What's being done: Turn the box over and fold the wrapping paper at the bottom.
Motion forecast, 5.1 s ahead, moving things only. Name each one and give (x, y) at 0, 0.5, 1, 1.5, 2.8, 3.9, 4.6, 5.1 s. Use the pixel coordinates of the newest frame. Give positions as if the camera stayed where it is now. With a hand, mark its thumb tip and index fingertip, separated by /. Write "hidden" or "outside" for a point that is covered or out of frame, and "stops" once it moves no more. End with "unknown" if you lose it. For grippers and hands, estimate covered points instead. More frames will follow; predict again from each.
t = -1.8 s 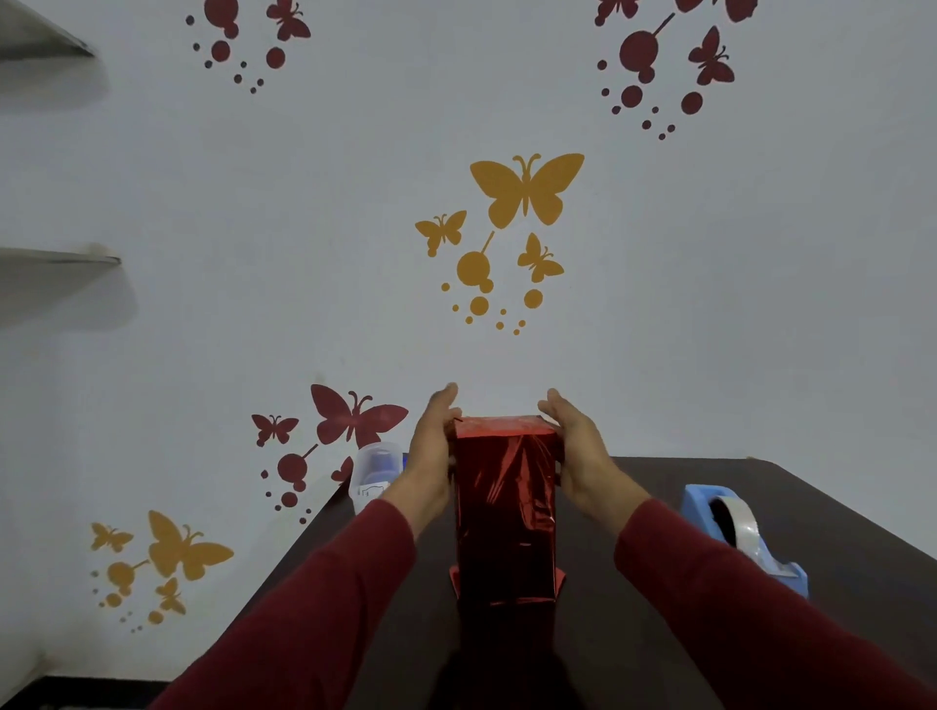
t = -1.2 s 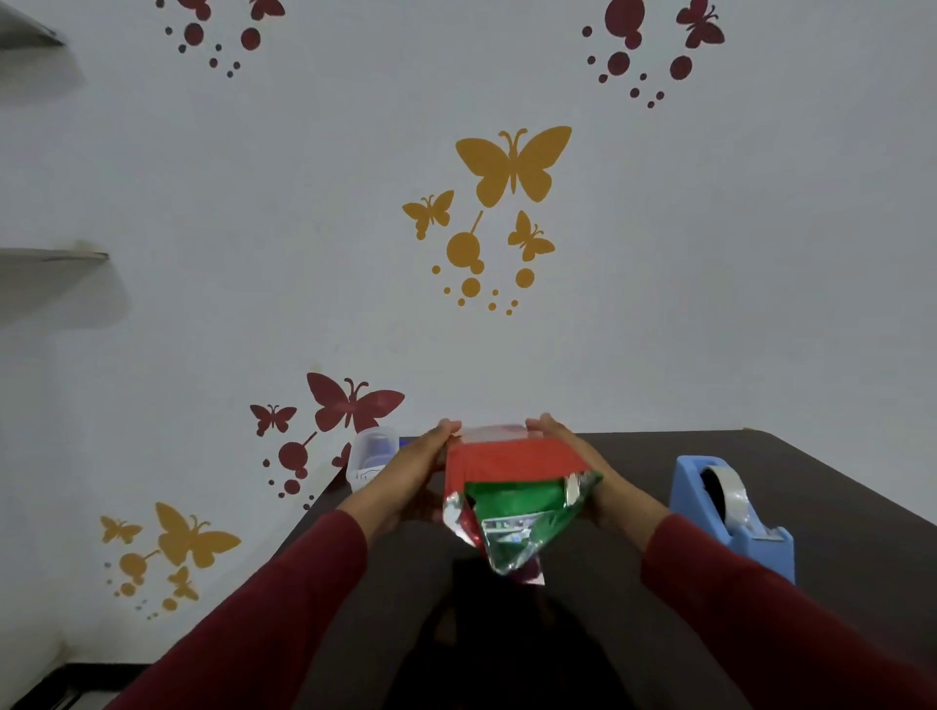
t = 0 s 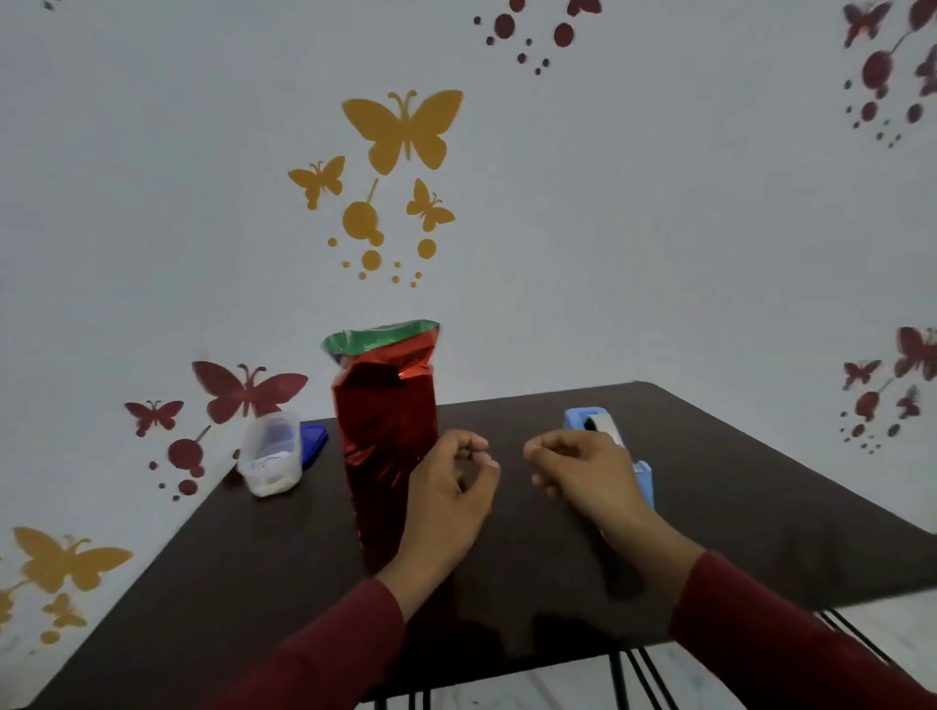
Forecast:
piece of clear tape: hidden hidden hidden (637, 473) (669, 480) (672, 471) (441, 336) (425, 280)
left hand: (489, 461)/(484, 450) (644, 489)/(602, 420) (648, 486)/(601, 417) (612, 472)/(611, 428) (681, 481)/(671, 483) (596, 429)/(607, 413) (310, 367)/(309, 353) (347, 345)/(359, 347)
right hand: (532, 447)/(527, 454) (624, 453)/(633, 472) (621, 449)/(619, 458) (637, 473)/(630, 486) (708, 465)/(666, 482) (679, 476)/(687, 457) (444, 343)/(463, 298) (399, 304)/(439, 247)

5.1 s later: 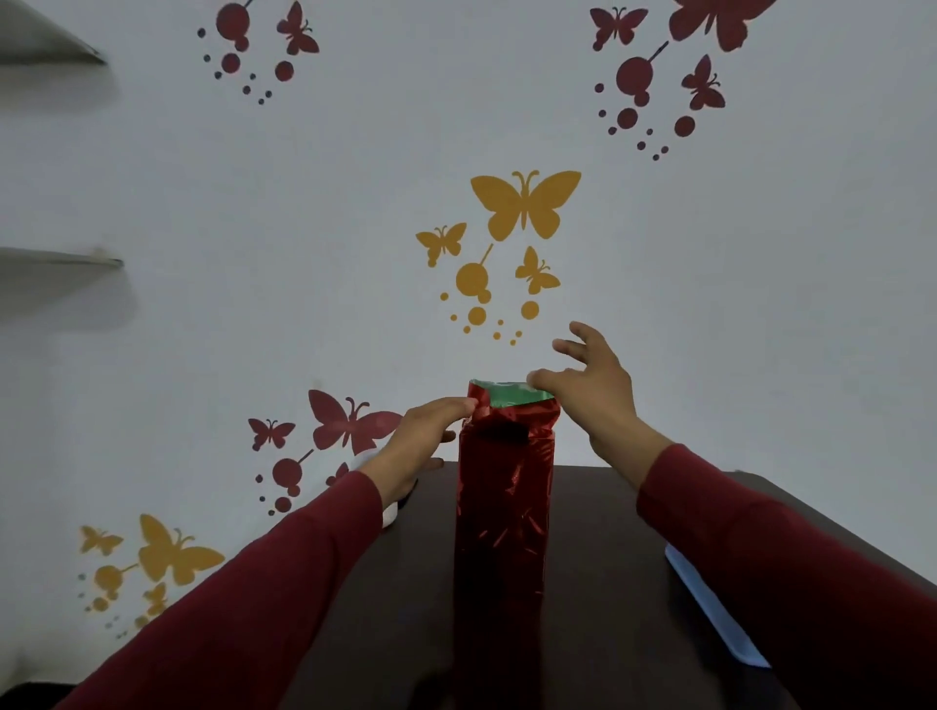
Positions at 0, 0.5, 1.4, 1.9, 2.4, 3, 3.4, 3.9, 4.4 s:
piece of clear tape: (556, 348) (570, 358) (591, 373) (565, 384) (558, 393) hidden hidden hidden hidden
left hand: (476, 400)/(481, 402) (468, 397)/(479, 399) (569, 370)/(531, 335) (446, 336)/(448, 334) (498, 427)/(499, 417) (511, 437)/(512, 411) (488, 412)/(489, 384) (495, 396)/(491, 381) (490, 371)/(477, 362)
right hand: (532, 369)/(571, 319) (510, 393)/(556, 355) (590, 377)/(592, 378) (572, 391)/(598, 368) (561, 395)/(577, 385) (507, 420)/(572, 363) (502, 434)/(570, 376) stops

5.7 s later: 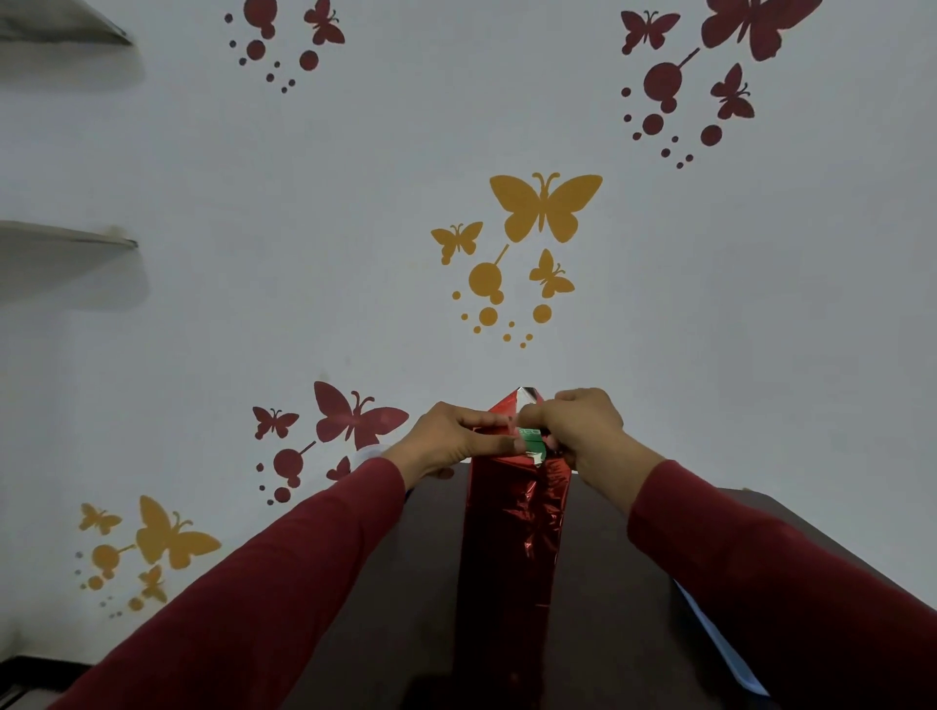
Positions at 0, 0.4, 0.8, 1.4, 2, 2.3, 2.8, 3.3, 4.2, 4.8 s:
box wrapped in shiny red paper: (512, 520) (510, 520) (512, 517) (512, 515) (512, 515) (516, 511) (528, 504) stops
piece of clear tape: hidden hidden hidden hidden hidden hidden hidden hidden (786, 645) (836, 625)
left hand: (526, 440)/(517, 417) (525, 440)/(514, 417) (524, 439)/(514, 419) (519, 440)/(511, 419) (519, 441)/(511, 418) (515, 410)/(510, 395) (733, 559)/(725, 518) (776, 635)/(720, 518) (753, 630)/(728, 545) (858, 637)/(837, 612)
right hand: (519, 424)/(539, 423) (513, 429)/(538, 430) (520, 431)/(546, 419) (510, 428)/(556, 401) (523, 443)/(544, 410) (576, 410)/(577, 408) (763, 539)/(772, 578) (753, 592)/(756, 603) (778, 651)/(775, 653) (892, 619)/(825, 639)

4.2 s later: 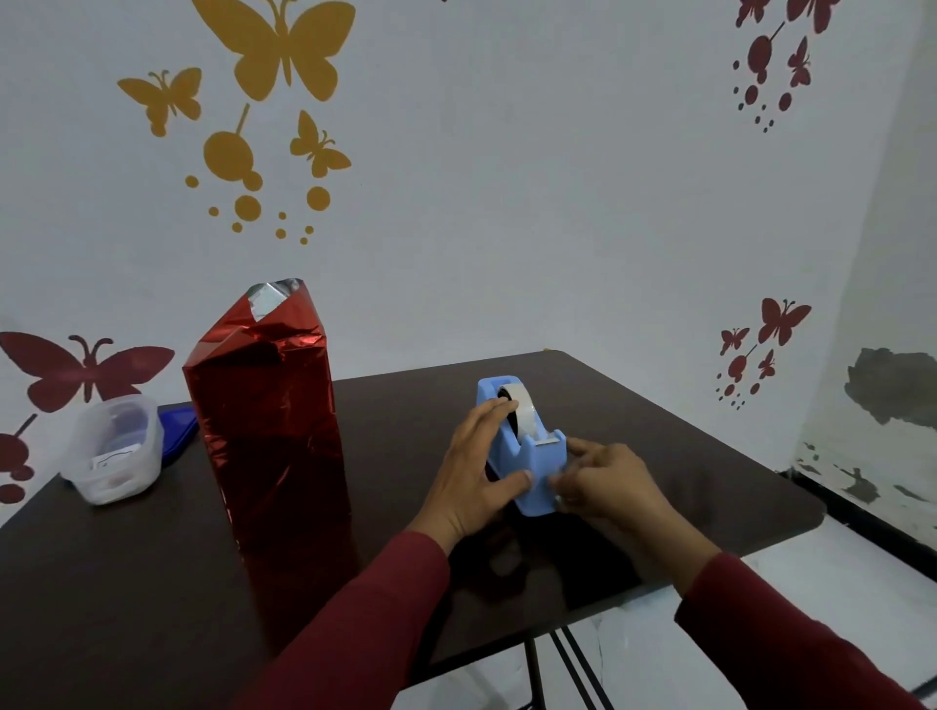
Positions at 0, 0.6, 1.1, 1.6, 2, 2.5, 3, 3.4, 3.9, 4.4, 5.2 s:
box wrapped in shiny red paper: (269, 425) (269, 425) (269, 425) (269, 425) (269, 425) (267, 426) (272, 429) (281, 430) (276, 434) (275, 441) (277, 445)
piece of clear tape: (555, 476) (587, 447) (586, 438) (584, 438) (552, 391) (364, 312) (353, 312) (345, 312) (335, 312) (268, 325) hidden
left hand: (529, 473)/(511, 404) (601, 452)/(589, 436) (583, 431)/(573, 435) (571, 409)/(571, 401) (501, 384)/(516, 375) (284, 354)/(260, 255) (286, 299)/(271, 233) (264, 237)/(268, 229) (292, 346)/(286, 320) (285, 367)/(279, 325) (281, 374)/(278, 331)
right hand: (550, 483)/(547, 485) (623, 429)/(579, 462) (598, 458)/(597, 427) (589, 455)/(597, 434) (558, 410)/(567, 386) (349, 322)/(390, 288) (310, 330)/(315, 327) (306, 336)/(325, 323) (268, 324)/(334, 284) (262, 319)/(302, 300) (256, 332)/(312, 305)

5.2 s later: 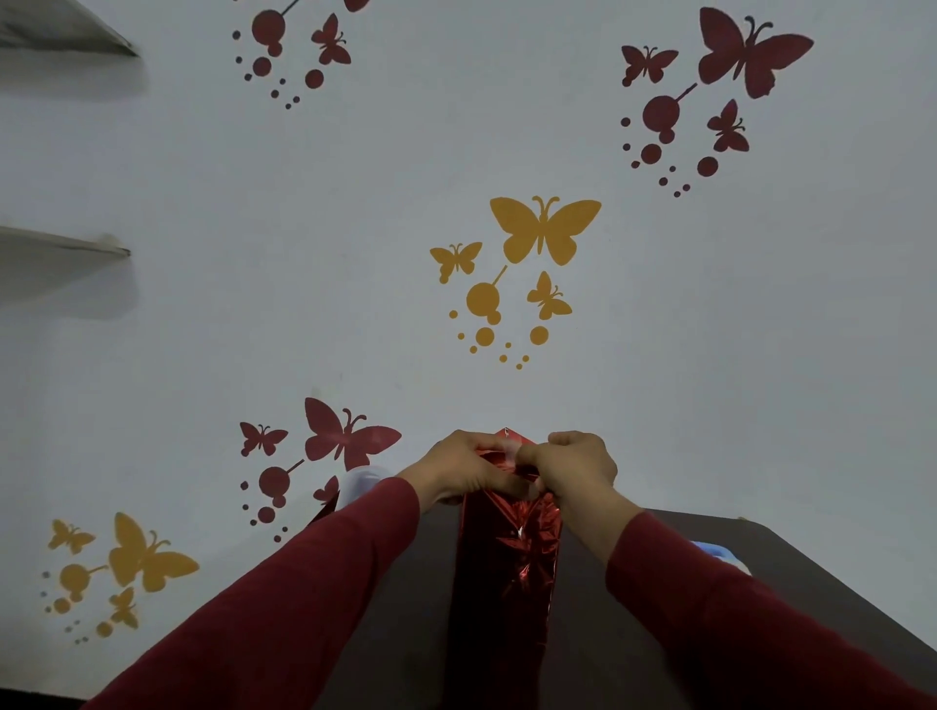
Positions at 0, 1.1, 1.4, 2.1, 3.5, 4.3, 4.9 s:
piece of clear tape: hidden hidden hidden hidden (784, 635) (810, 687) (831, 700)
left hand: (532, 492)/(529, 453) (540, 502)/(531, 447) (539, 503)/(526, 443) (656, 518)/(657, 517) (786, 683)/(723, 571) (753, 663)/(736, 598) (831, 696)/(820, 689)
right hand: (514, 450)/(550, 434) (503, 450)/(540, 438) (509, 458)/(524, 446) (699, 570)/(684, 563) (783, 627)/(775, 635) (805, 689)/(794, 690) (877, 678)/(821, 675)

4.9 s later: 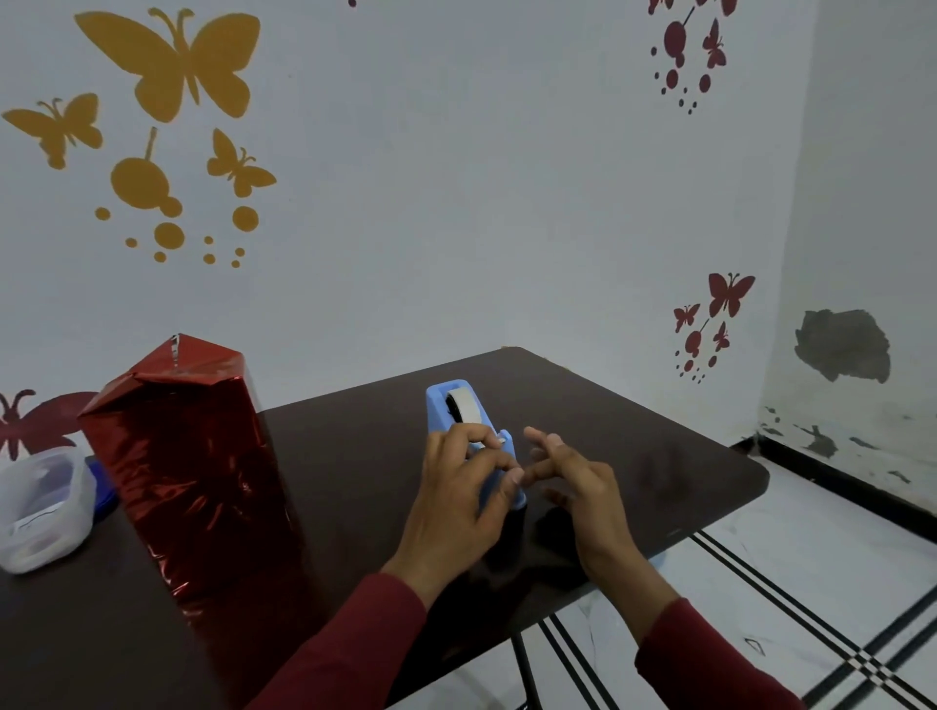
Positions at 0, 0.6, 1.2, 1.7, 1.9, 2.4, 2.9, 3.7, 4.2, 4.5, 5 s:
piece of clear tape: (523, 471) (510, 443) (520, 453) (372, 372) (275, 353) (270, 321) (253, 321) (190, 320) (140, 319) (144, 351) (162, 359)
left hand: (518, 469)/(515, 467) (491, 445)/(493, 439) (464, 431)/(449, 406) (293, 410)/(285, 376) (169, 383)/(159, 344) (174, 391)/(163, 359) (181, 353)/(172, 355) (148, 390)/(146, 391) (143, 381)/(148, 381) (142, 385)/(143, 380) (142, 387)/(139, 382)
right hand: (550, 438)/(520, 454) (528, 465)/(537, 423) (530, 458)/(544, 423) (384, 393)/(397, 342) (295, 364)/(301, 313) (222, 336)/(301, 291) (218, 344)/(280, 294) (205, 374)/(287, 310) (150, 311)/(187, 267) (148, 347)/(160, 330) (176, 353)/(183, 355)

